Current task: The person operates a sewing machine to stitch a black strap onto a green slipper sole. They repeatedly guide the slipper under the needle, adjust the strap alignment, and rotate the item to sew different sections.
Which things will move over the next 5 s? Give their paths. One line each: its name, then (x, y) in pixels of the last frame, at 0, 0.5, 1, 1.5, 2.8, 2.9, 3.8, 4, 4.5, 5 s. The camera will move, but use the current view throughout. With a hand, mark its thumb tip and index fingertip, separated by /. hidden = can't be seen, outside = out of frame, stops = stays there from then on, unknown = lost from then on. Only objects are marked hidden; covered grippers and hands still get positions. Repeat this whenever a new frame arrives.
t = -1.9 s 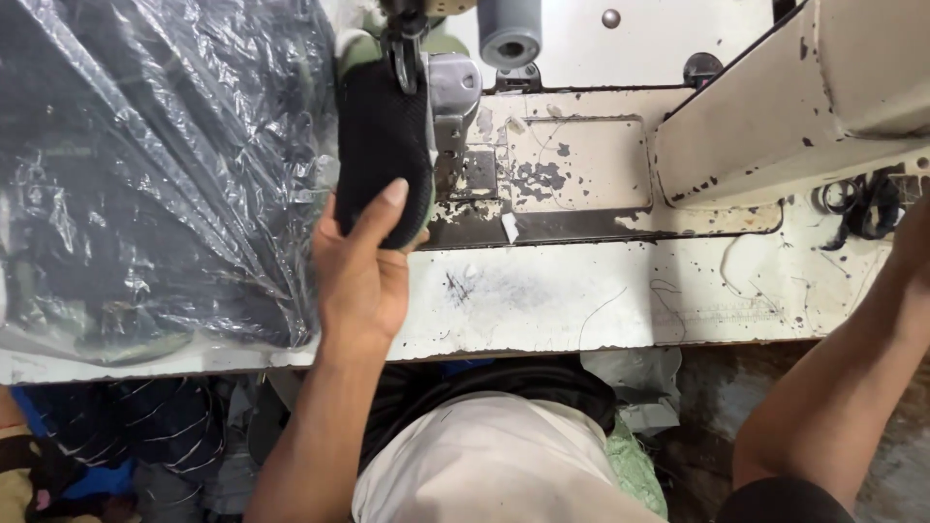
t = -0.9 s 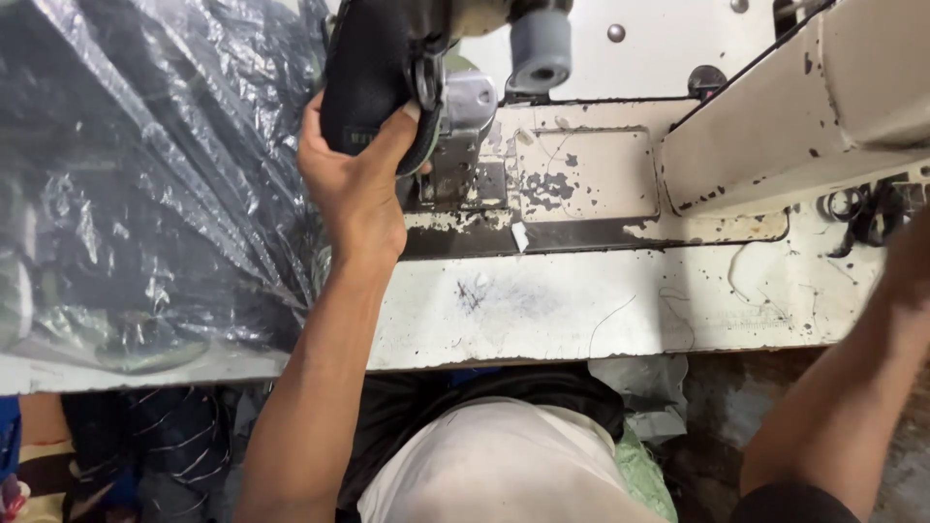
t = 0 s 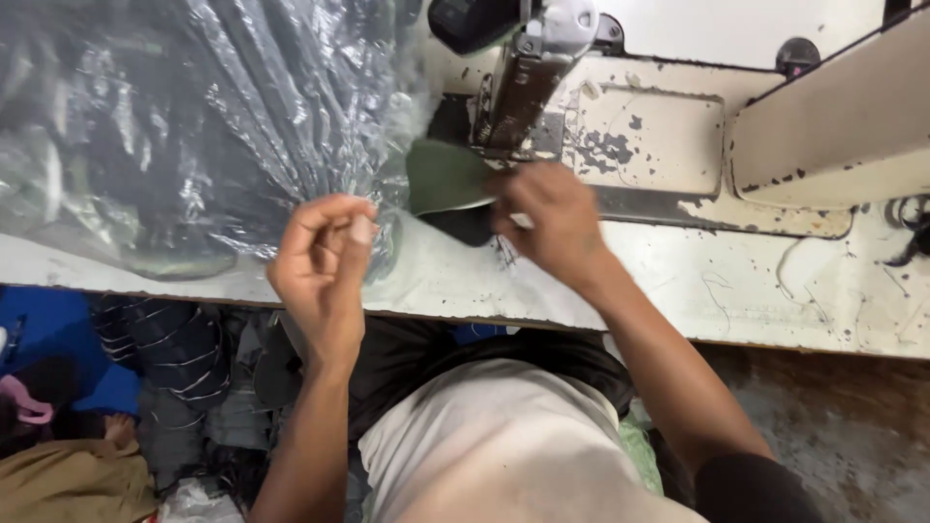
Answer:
black and green slipper piece: (452, 192) (533, 210) (517, 127) (496, 61) (454, 13) (454, 11) (457, 9) (452, 21) (463, 13) (469, 44)
large clear plastic bag: (203, 131) (184, 100) stops
left hand: (361, 215)/(349, 191) (512, 198)/(493, 173) (518, 87)/(489, 69) outside (451, 107)/(428, 12) (467, 106)/outside (483, 95)/(468, 11) (485, 115)/(467, 5) (477, 53)/(498, 30) (503, 88)/(493, 29)
right hand: (499, 216)/(494, 186) (600, 193)/(572, 168) (546, 87)/(544, 83) (542, 6)/(573, 20) (511, 83)/(501, 63) (519, 78)/(509, 58) (484, 97)/(483, 31) (489, 80)/(497, 39) (493, 133)/(480, 103) (531, 141)/(542, 134)

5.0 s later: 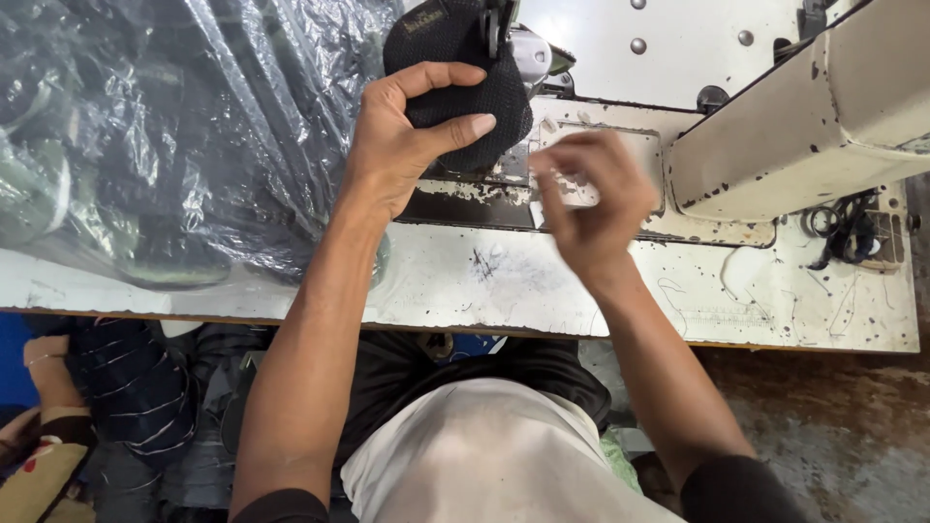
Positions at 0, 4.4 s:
black and green slipper piece: (459, 90) (464, 53)
left hand: (487, 127)/(478, 81) (465, 46)/(451, 6)
right hand: (510, 169)/(519, 164) (809, 215)/(798, 196)

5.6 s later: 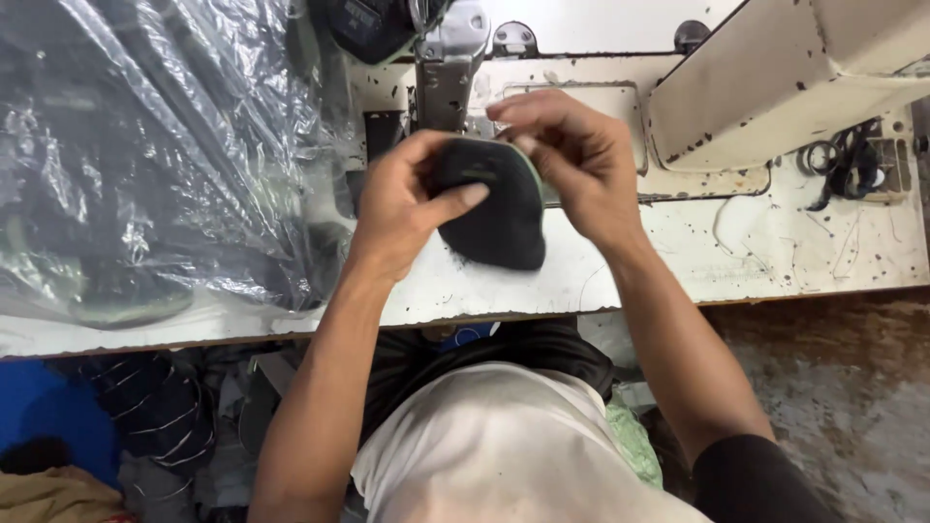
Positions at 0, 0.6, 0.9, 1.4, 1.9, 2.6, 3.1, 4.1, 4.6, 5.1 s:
black and green slipper piece: (491, 203) (444, 199) (450, 188) (434, 85) (419, 59) (381, 46) (382, 33) (399, 38) (399, 42) (399, 26)
left hand: (480, 193)/(467, 149) (451, 197)/(429, 174) (449, 169)/(427, 144) (410, 4)/(401, 2) outside (394, 139)/(383, 64) (432, 107)/(420, 33) (425, 79)/(431, 58) (430, 104)/(426, 62) (427, 95)/(416, 56)
right hand: (533, 158)/(510, 145) (481, 213)/(477, 176) (481, 171)/(479, 157) (457, 21)/(479, 24) (466, 14)/(486, 22) (453, 127)/(439, 97) (449, 109)/(426, 95) (461, 98)/(490, 58) (484, 74)/(484, 61) (477, 86)/(500, 75)

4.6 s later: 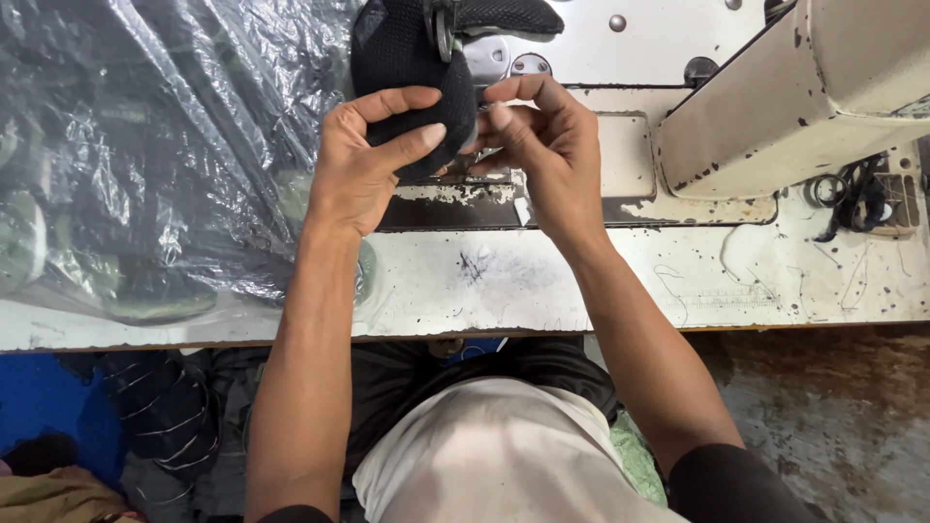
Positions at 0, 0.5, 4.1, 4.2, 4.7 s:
black and green slipper piece: (411, 81) (412, 69) (393, 98) (389, 95) (404, 66)
left hand: (438, 136)/(435, 99) (435, 128)/(426, 93) (415, 108)/(381, 91) (413, 110)/(375, 92) (418, 73)/(379, 21)
right hand: (487, 110)/(488, 98) (481, 120)/(502, 111) (889, 185)/(873, 167) (899, 187)/(882, 168) (473, 107)/(453, 102)

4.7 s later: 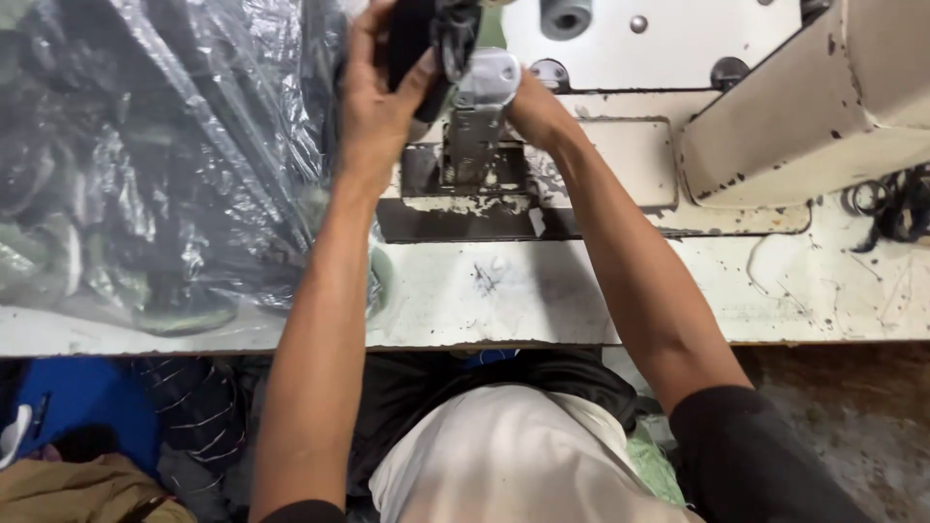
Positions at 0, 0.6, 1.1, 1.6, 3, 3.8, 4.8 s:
black and green slipper piece: (418, 51) (419, 82) (419, 82) (419, 82) (419, 82) (419, 82) hidden
black and green slipper piece: hidden hidden (338, 256) (405, 245) (468, 232) (435, 108) (418, 88)
black and green slipper piece: hidden hidden hidden (411, 181) (461, 176) stops
large clear plastic bag: (169, 163) (169, 216) (182, 194) (176, 191) (191, 167) stops
left hand: (431, 58)/(392, 6) (336, 293)/(322, 290) (282, 276)/(282, 272) (257, 317)/(244, 307) (473, 223)/(449, 207) (430, 37)/(438, 32) (416, 104)/(413, 68)
right hand: (489, 92)/(469, 87) (441, 274)/(423, 257) (384, 278)/(350, 249) (449, 213)/(466, 168) (495, 214)/(489, 202) (470, 66)/(486, 72) unknown

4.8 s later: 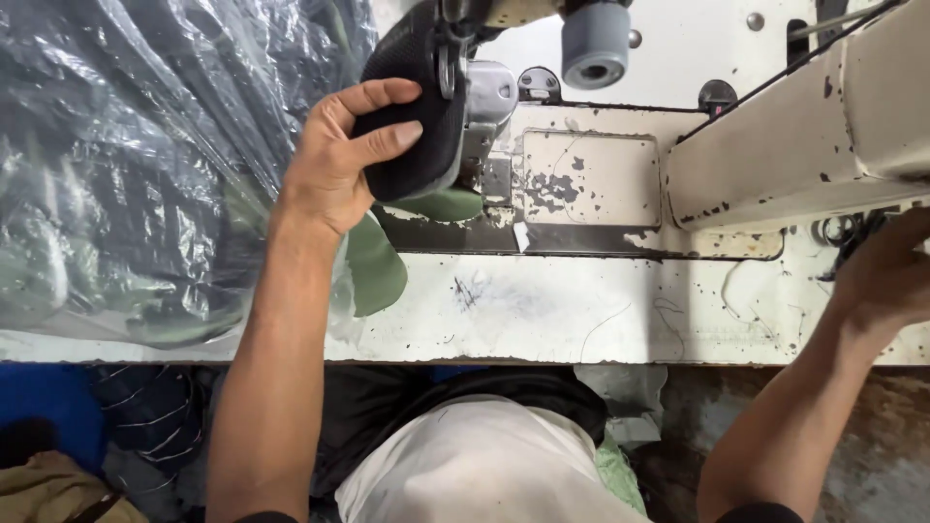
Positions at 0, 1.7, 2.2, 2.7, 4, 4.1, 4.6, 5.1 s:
black and green slipper piece: (414, 113) (407, 145) (425, 94) (398, 87) (410, 128) (410, 128) (410, 128) hidden
black and green slipper piece: (443, 205) (443, 205) (443, 205) (443, 205) (463, 295) (464, 296) (460, 197) (425, 118)
left hand: (411, 131)/(410, 92) (404, 192)/(396, 167) (431, 131)/(413, 117) (428, 117)/(403, 108) (463, 280)/(437, 244) (464, 275)/(442, 246) (426, 114)/(412, 112) (424, 34)/(427, 19)

